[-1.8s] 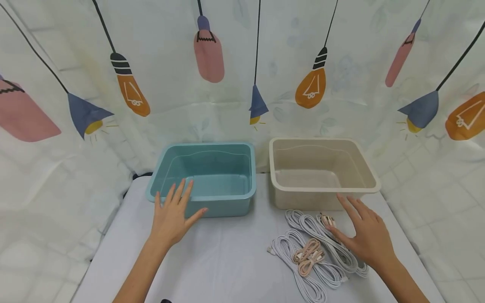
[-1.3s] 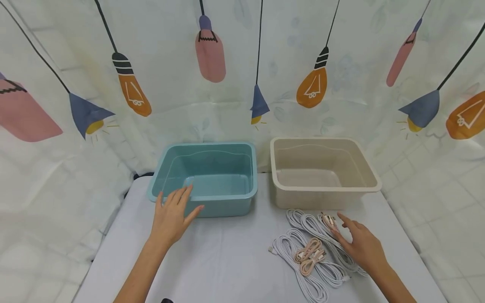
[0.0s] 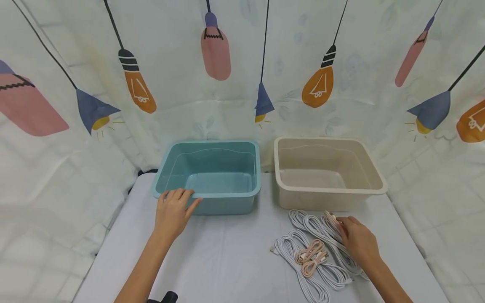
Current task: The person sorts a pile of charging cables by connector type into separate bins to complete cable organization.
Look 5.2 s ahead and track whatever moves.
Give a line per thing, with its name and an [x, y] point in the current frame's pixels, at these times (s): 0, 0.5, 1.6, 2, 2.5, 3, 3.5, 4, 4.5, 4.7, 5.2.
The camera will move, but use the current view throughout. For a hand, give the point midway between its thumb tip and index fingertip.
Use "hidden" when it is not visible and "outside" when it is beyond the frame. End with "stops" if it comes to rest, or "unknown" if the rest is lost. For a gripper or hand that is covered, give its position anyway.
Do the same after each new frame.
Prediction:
small pink coiled cable: [335, 223] [326, 214] [287, 178] [273, 168] [256, 155] [244, 151] [238, 145] [233, 158] [223, 182] stops
right hand: [333, 226] [325, 219] [284, 182] [269, 171] [251, 159] [238, 153] [231, 147] [226, 145] [236, 154] [242, 159] [258, 175]

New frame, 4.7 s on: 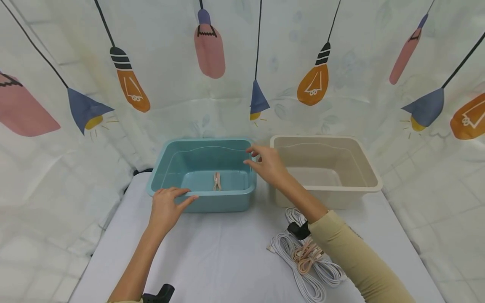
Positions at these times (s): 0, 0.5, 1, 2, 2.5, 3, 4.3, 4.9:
small pink coiled cable: [305, 250] [305, 250] [305, 250] [305, 250] [305, 251] [303, 249] [293, 222] [281, 202]
right hand: [237, 158] [253, 174] [271, 193] [295, 237] [295, 252] [295, 252] [288, 226] [274, 205]

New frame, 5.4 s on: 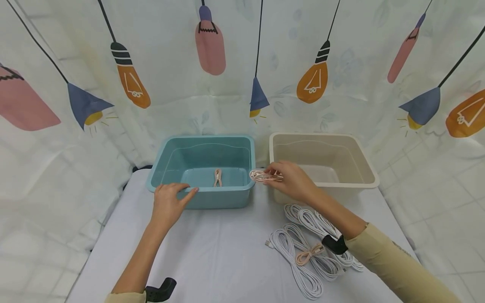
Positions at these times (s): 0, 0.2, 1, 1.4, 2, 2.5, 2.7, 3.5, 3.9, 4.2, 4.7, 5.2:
small pink coiled cable: [265, 176] [259, 171] [242, 151] [236, 145] [228, 135] [232, 158] [230, 178] stops
right hand: [257, 180] [251, 174] [234, 155] [228, 147] [219, 137] [218, 133] [220, 136] [236, 152] [247, 167] [258, 177] [276, 201] [289, 222]

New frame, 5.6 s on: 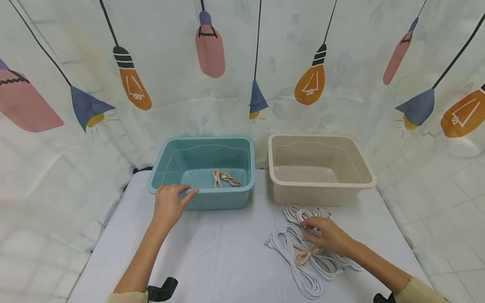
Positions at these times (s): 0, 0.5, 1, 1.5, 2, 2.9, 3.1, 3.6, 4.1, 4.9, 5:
small pink coiled cable: [308, 254] [308, 253] [308, 251] [305, 241] [297, 224] [272, 186] [266, 178] [254, 159] [241, 146] [228, 132] [227, 132]
right hand: [295, 236] [298, 255] [299, 257] [297, 244] [289, 229] [265, 190] [259, 182] [247, 161] [235, 148] [221, 134] [220, 133]

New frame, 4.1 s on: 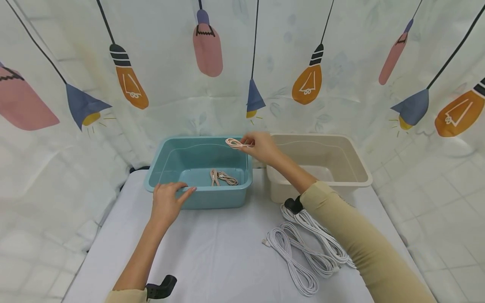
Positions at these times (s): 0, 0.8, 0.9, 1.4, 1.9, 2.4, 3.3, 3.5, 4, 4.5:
small pink coiled cable: [239, 145] [226, 131] [225, 131] [224, 168] stops
left hand: [180, 189] [180, 189] [181, 189] [181, 189] [186, 185] [197, 182] [224, 178] [231, 176] [248, 175] [265, 177]
right hand: [232, 147] [219, 133] [218, 133] [222, 135] [237, 144] [253, 158] [283, 187] [290, 193] [303, 209] [311, 224]

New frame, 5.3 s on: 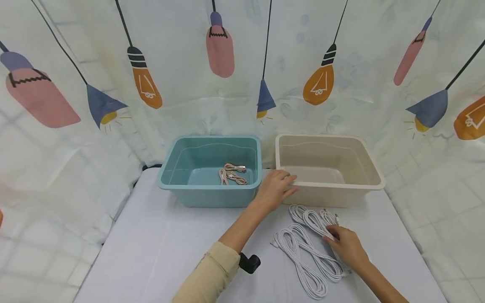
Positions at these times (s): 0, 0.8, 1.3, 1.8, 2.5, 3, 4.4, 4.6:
large white coiled cable: [332, 235] [331, 234] [334, 228] [344, 216] [350, 185] [345, 164] [337, 144] [321, 170]
right hand: [320, 237] [321, 237] [326, 232] [336, 220] [342, 189] [337, 167] [328, 142] [329, 140]

